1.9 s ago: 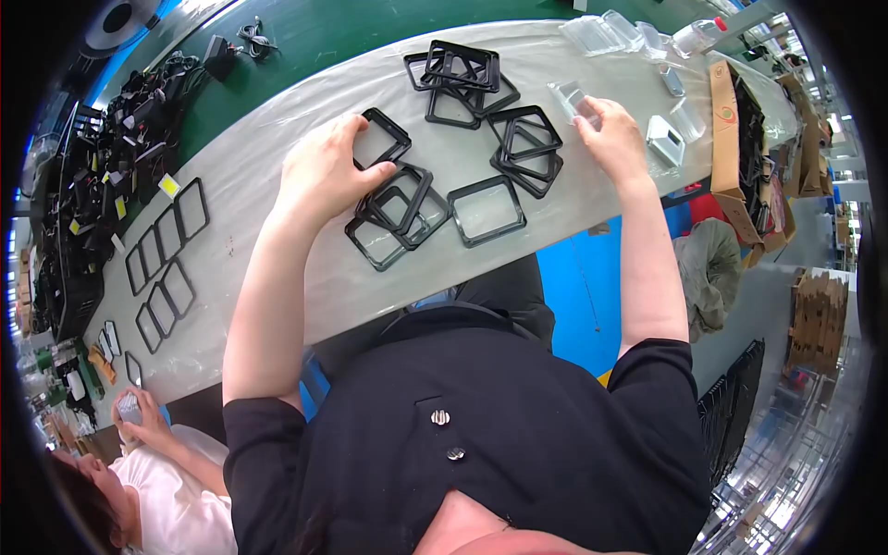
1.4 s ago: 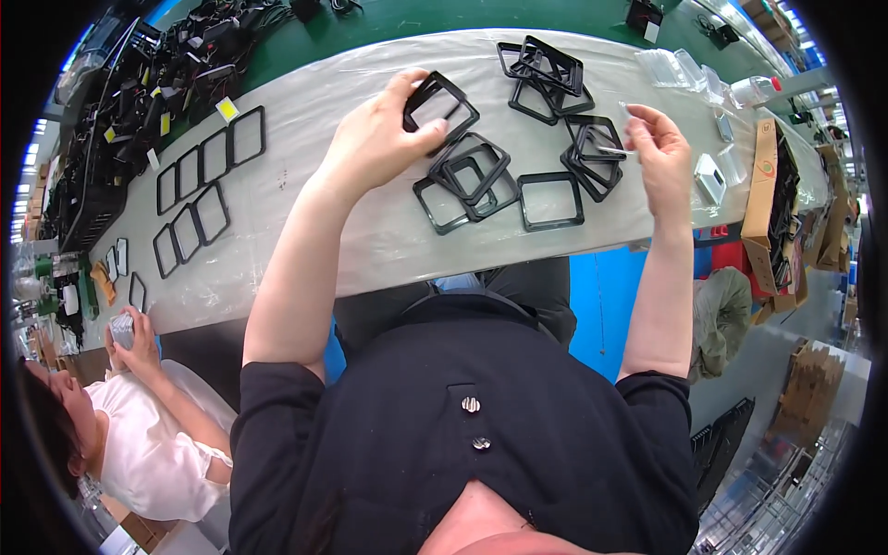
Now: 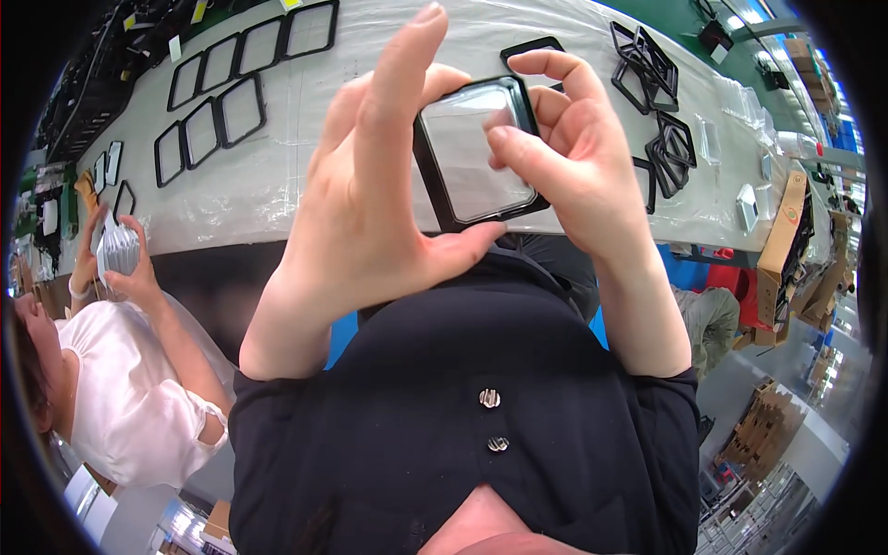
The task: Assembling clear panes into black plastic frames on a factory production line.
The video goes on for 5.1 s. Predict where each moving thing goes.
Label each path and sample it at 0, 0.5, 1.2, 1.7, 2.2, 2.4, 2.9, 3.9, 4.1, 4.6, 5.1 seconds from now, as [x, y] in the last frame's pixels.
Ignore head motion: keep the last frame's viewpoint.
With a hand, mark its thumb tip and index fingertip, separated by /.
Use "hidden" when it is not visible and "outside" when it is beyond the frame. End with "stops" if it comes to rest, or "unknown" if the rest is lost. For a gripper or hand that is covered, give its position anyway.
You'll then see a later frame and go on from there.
black plastic frame: [480, 153] [423, 154] [435, 171] [399, 166] [267, 95] stops
black plastic frame: [534, 60] [534, 60] [534, 60] [534, 60] [534, 60] [534, 60] [516, 80] [501, 101] [506, 130] [506, 152] [461, 160]
clear plastic pane: [479, 150] [423, 154] [435, 171] [399, 166] [267, 95] stops
clear plastic pane: hidden hidden hidden hidden hidden [704, 138] [699, 138] [528, 93] [504, 123] [505, 151] [463, 161]
left hand: [472, 216]/[434, 13] [424, 194]/[402, 87] [431, 231]/[395, 117] [401, 225]/[366, 121] [266, 125]/[261, 79] [376, 94]/[402, 48] [456, 124]/[479, 69] [494, 165]/[452, 6] [501, 198]/[450, 9] [496, 228]/[446, 16] [467, 233]/[390, 52]
right hand: [493, 130]/[513, 68] [418, 200]/[427, 167] [459, 178]/[490, 92] [446, 193]/[489, 62] [715, 173]/[718, 150] [719, 175]/[723, 161] [693, 146]/[700, 132] [567, 105]/[575, 62] [531, 116]/[544, 54] [507, 147]/[508, 68] [466, 160]/[472, 83]

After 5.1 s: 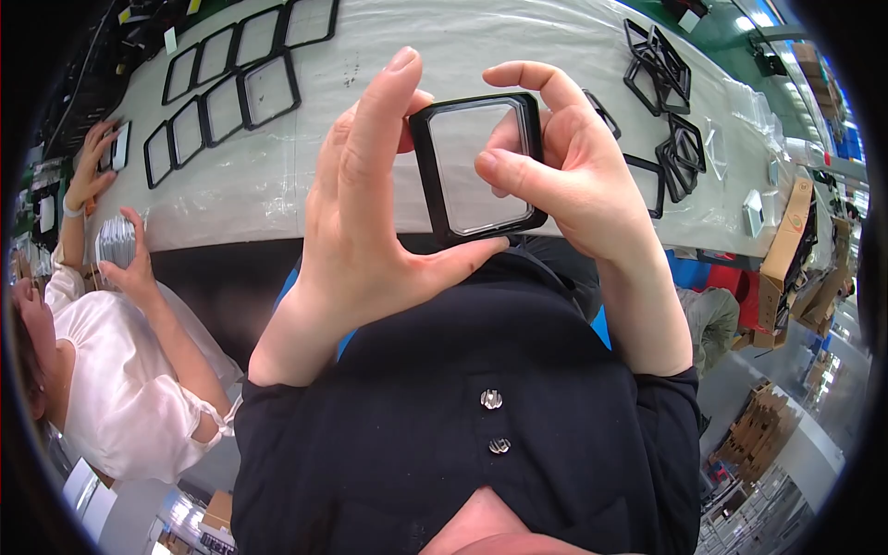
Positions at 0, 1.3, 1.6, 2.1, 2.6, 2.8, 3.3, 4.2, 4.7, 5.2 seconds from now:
black plastic frame: [480, 166] [410, 153] [424, 157] [421, 143] [412, 135] [406, 134] [321, 69] stops
black plastic frame: [582, 124] [582, 124] [582, 124] [582, 124] [582, 124] [582, 124] [582, 124] [582, 129] [592, 129] [531, 108]
clear plastic pane: [480, 166] [409, 153] [423, 157] [421, 143] [412, 135] [406, 134] [321, 70] stops
clear plastic pane: hidden hidden hidden hidden hidden hidden hidden [711, 140] [687, 158] [528, 124]
left hand: [479, 239]/[405, 47] [426, 195]/[376, 102] [419, 210]/[401, 153] [417, 198]/[409, 125] [413, 181]/[407, 119] [409, 183]/[406, 120] [330, 105]/[315, 62] [532, 173]/[567, 124] [566, 147]/[595, 97] [531, 199]/[506, 13]
right hand: [482, 165]/[487, 82] [440, 192]/[435, 134] [427, 207]/[433, 152] [515, 141]/[511, 92] [463, 191]/[455, 141] [438, 208]/[432, 164] [513, 177]/[503, 125] [718, 149]/[725, 145] [711, 165]/[707, 156] [567, 133]/[578, 76]

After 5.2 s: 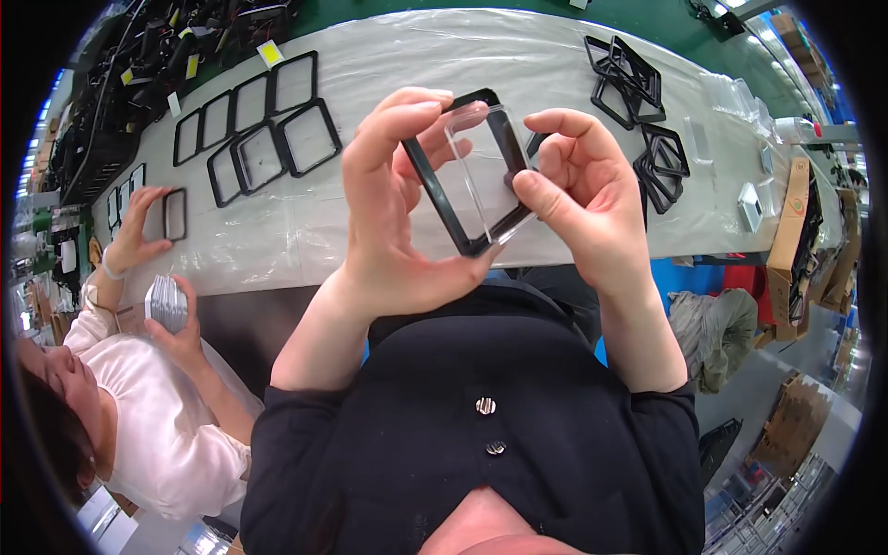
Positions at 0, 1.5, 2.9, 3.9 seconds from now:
black plastic frame: [469, 172] [440, 203] [350, 54] [350, 54]
clear plastic pane: [491, 172] [443, 203] [350, 54] [350, 54]
left hand: [497, 243]/[429, 95] [445, 258]/[397, 140] [291, 191]/[270, 154] [294, 193]/[268, 157]
right hand: [520, 179]/[529, 119] [440, 216]/[459, 131] [339, 177]/[333, 125] [343, 193]/[338, 142]

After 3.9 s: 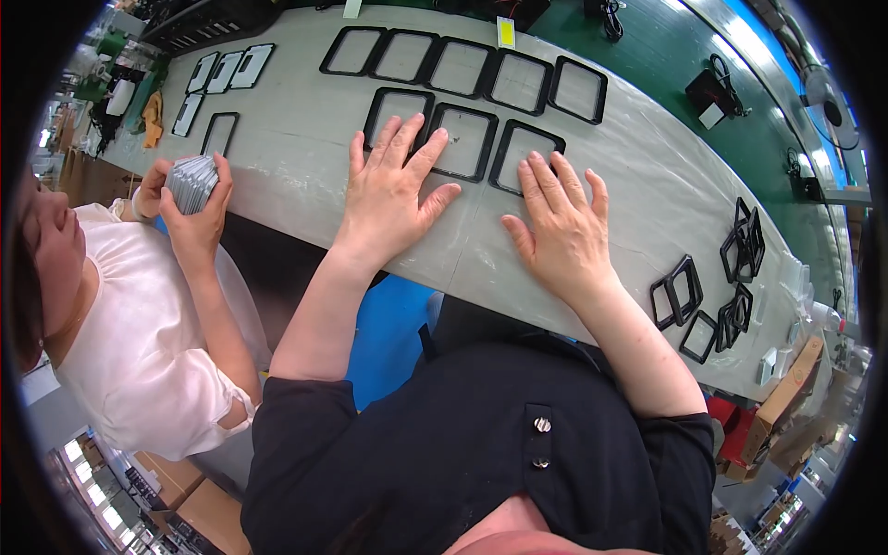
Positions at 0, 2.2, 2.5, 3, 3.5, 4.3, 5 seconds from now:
black plastic frame: [459, 142] [399, 119] stops
black plastic frame: [529, 158] [455, 132] stops
black plastic frame: [683, 289] [612, 236] [601, 236] [618, 273] [623, 293] [610, 287] [566, 263]
black plastic frame: [397, 121] [349, 107] stops
clear plastic pane: [459, 142] [399, 119] stops
clear plastic pane: [529, 158] [455, 132] stops
clear plastic pane: hidden [749, 281] [635, 260] [601, 267] [602, 288] [593, 282] [564, 263]
left hand: [453, 186]/[442, 132] [604, 230]/[607, 190] [562, 260]/[613, 190] [582, 305]/[637, 213] [587, 333]/[640, 215] [584, 324]/[627, 210] [544, 292]/[579, 217]
right hand: [507, 217]/[527, 166] [751, 297]/[754, 289] [652, 274]/[653, 265] [625, 264]/[634, 217] [623, 290]/[642, 226] [614, 275]/[638, 221] [558, 298]/[567, 259]

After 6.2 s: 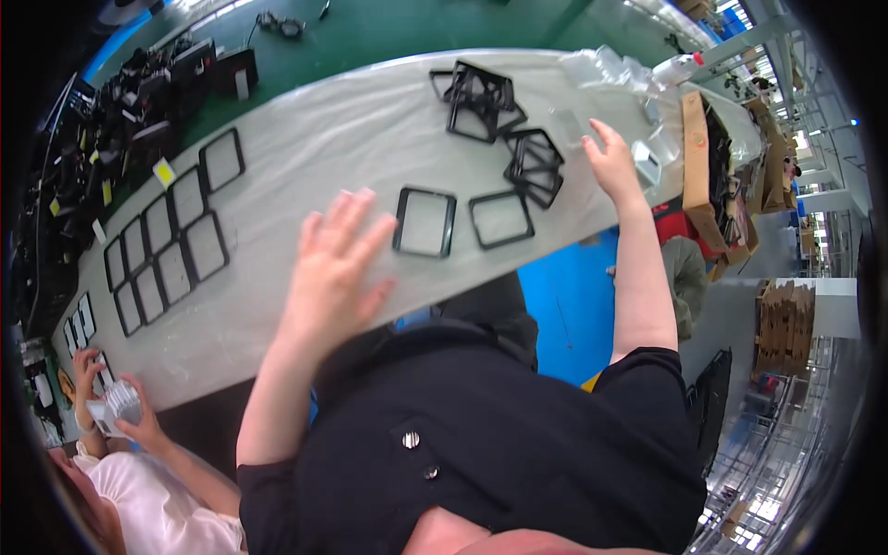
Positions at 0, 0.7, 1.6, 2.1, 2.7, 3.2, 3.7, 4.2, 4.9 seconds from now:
black plastic frame: [425, 222] [345, 239] [273, 288] [271, 303] [290, 293] [308, 272] [307, 271] [326, 299] [247, 228]
clear plastic pane: [568, 128] [571, 123] [307, 228] [303, 294] [314, 284] [314, 271] [310, 270] [328, 298] [247, 228]
left hand: [375, 277]/[378, 218] [368, 270]/[322, 198] [333, 320]/[230, 250] [338, 339]/[211, 262] [340, 322]/[243, 253] [328, 304]/[290, 246] [338, 302]/[309, 251] [349, 331]/[324, 273] [259, 250]/[232, 210]
right hand: [583, 133]/[589, 117] [568, 137]/[580, 117] [297, 247]/[304, 176] [295, 311]/[276, 254] [308, 295]/[298, 214] [331, 309]/[321, 262] [381, 274]/[370, 235] [372, 340]/[355, 274] [570, 198]/[558, 173]

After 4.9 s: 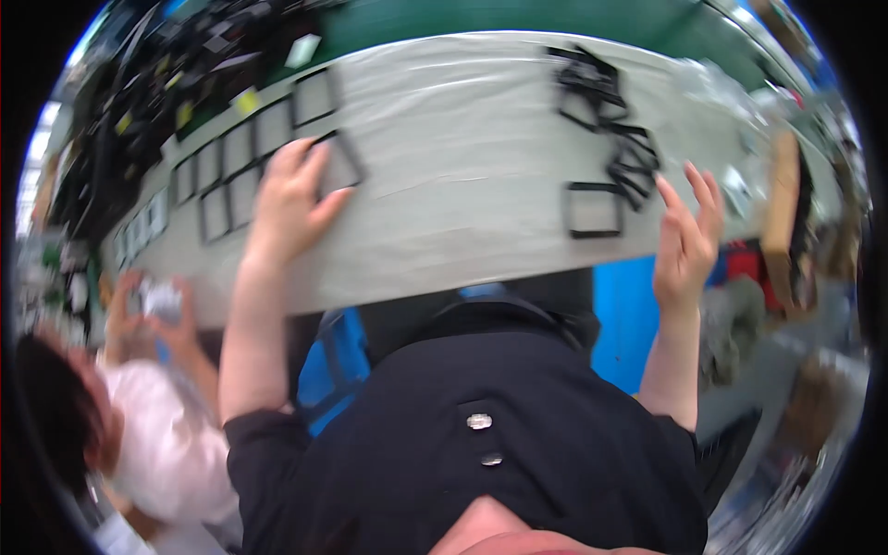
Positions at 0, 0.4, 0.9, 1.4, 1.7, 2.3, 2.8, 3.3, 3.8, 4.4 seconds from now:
black plastic frame: [332, 164] [311, 155] [335, 136] stops
black plastic frame: [594, 210] [594, 210] [594, 210] [594, 210] [594, 210] [505, 206] [498, 213] [487, 218] [485, 224] [471, 205]
clear plastic pane: [332, 164] [311, 155] [335, 136] stops
clear plastic pane: hidden [660, 133] [660, 133] [698, 149] [664, 171] [508, 207] [500, 215] [489, 221] [488, 228] [469, 203]
left hand: [339, 189]/[318, 144] [332, 164]/[313, 121] [331, 176]/[293, 139] [306, 190]/[295, 153] [530, 239]/[558, 202] [491, 238]/[491, 143] [489, 275]/[469, 142] [485, 288]/[452, 144] [483, 293]/[450, 152] [467, 250]/[450, 152]
right hand: [672, 209]/[664, 179] [686, 161]/[698, 141] [665, 144]/[669, 122] [696, 156]/[698, 143] [677, 181]/[680, 172] [542, 229]/[521, 216] [508, 219]/[508, 158] [502, 229]/[505, 156] [496, 231]/[500, 161] [482, 255]/[482, 208]

